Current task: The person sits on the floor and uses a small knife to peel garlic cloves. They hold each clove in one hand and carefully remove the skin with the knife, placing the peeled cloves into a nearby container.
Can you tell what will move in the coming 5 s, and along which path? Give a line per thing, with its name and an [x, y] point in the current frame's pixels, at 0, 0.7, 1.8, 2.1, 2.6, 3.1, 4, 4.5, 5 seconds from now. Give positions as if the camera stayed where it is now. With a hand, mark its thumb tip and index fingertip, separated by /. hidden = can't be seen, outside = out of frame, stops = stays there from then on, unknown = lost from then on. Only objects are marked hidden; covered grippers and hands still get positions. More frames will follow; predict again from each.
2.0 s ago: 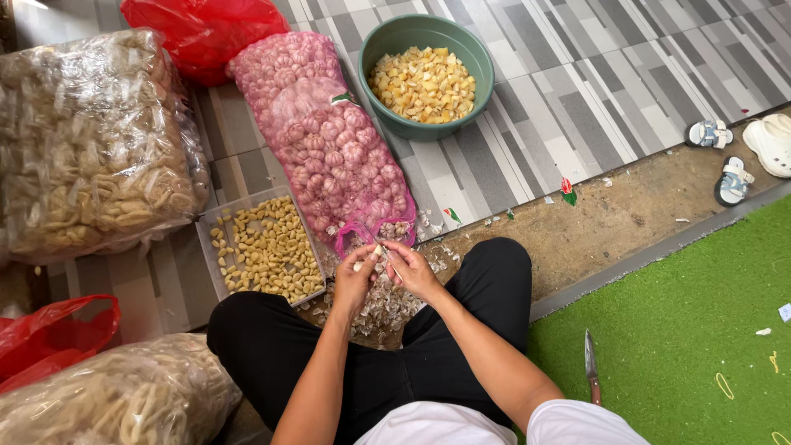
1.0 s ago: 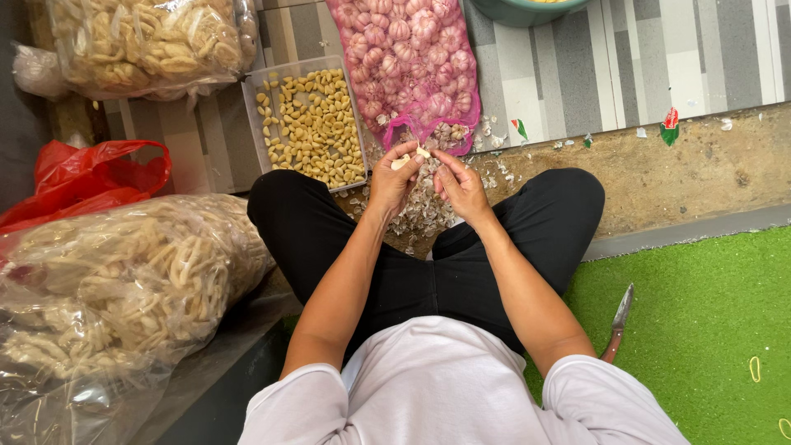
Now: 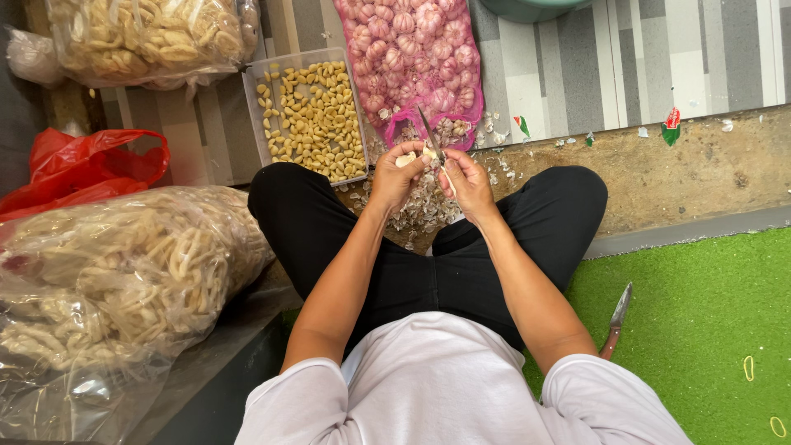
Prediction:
small white-handled knife: [439, 155] [439, 157] [437, 157] [438, 155] [436, 156] [435, 158] [458, 142] [443, 154] [438, 160]
handful of garlic cloves: [417, 156] [417, 160] [417, 157] [417, 157] [415, 156] [414, 156] [394, 148] [365, 151] [401, 149]
left hand: [427, 158]/[426, 146] [429, 162]/[431, 153] [429, 160]/[428, 148] [428, 160]/[429, 147] [426, 158]/[427, 146] [426, 160]/[427, 148] [403, 150]/[405, 143] [347, 131]/[360, 127] [411, 163]/[408, 134]
right hand: [448, 163]/[440, 153] [447, 163]/[438, 152] [445, 163]/[436, 153] [447, 162]/[437, 151] [445, 163]/[436, 152] [444, 166]/[433, 154] [464, 152]/[458, 141] [450, 162]/[448, 168] [445, 163]/[437, 167]

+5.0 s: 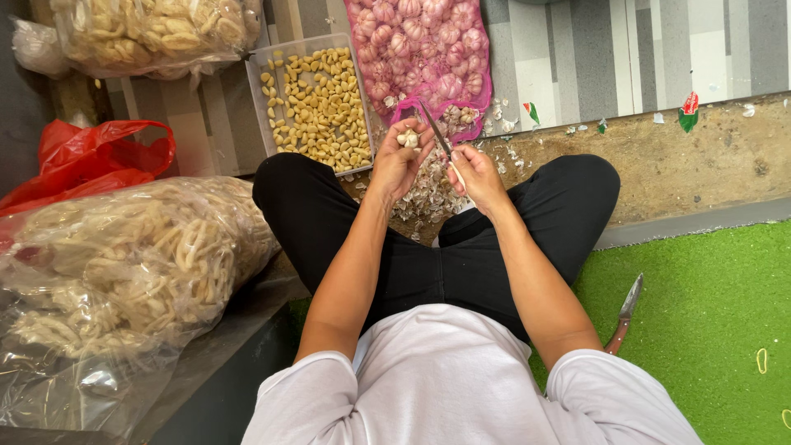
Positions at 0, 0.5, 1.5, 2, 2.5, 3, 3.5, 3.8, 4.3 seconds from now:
handful of garlic cloves: [408, 140] [420, 143] [419, 150] stops
left hand: [418, 154]/[415, 123] [430, 151]/[426, 129] [437, 148]/[435, 142] [429, 144]/[428, 140] [430, 145]/[431, 142] [433, 148]/[434, 146] [438, 151]/[438, 144] [431, 148]/[431, 139] [433, 149]/[433, 140]

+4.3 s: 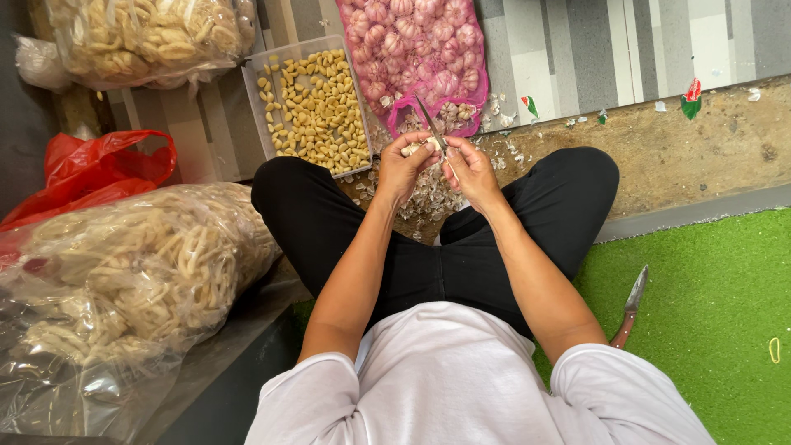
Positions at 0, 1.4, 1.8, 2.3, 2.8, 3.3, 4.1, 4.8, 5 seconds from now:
left hand: [429, 145]/[429, 136] [433, 149]/[432, 148] [435, 151]/[434, 151] [428, 146]/[429, 144] stops

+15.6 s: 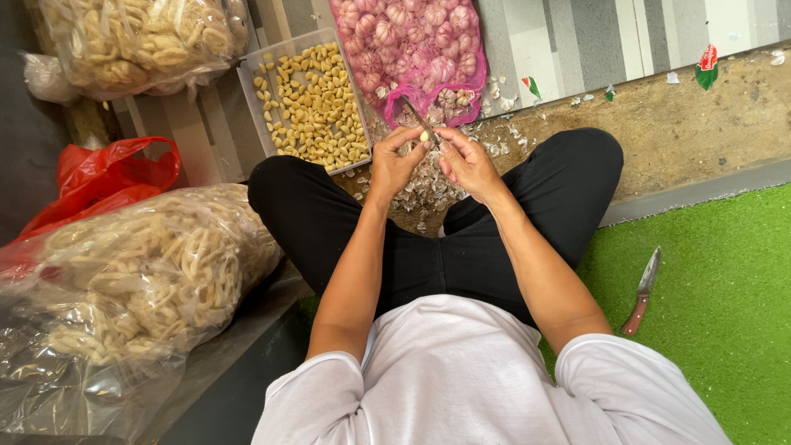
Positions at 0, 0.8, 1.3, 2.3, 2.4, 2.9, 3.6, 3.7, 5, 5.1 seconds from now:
handful of garlic cloves: [419, 140] [418, 139] [416, 137] [383, 135] [387, 129] [412, 133] [413, 140] [413, 139] [420, 140] [421, 140]
left hand: [428, 145]/[427, 128] [427, 143]/[426, 125] [423, 140]/[423, 123] [385, 130]/[379, 115] [391, 129]/[382, 113] [419, 138]/[420, 120] [425, 137]/[425, 129] [424, 138]/[424, 123] [423, 138]/[424, 138] [424, 139]/[425, 139]
right hand: [441, 147]/[430, 133] [446, 143]/[434, 129] [443, 145]/[430, 129] [450, 143]/[447, 151] [448, 146]/[448, 145] [438, 152]/[429, 127] [442, 147]/[431, 131] [442, 147]/[431, 128] [436, 149]/[434, 137] [436, 148]/[435, 138]

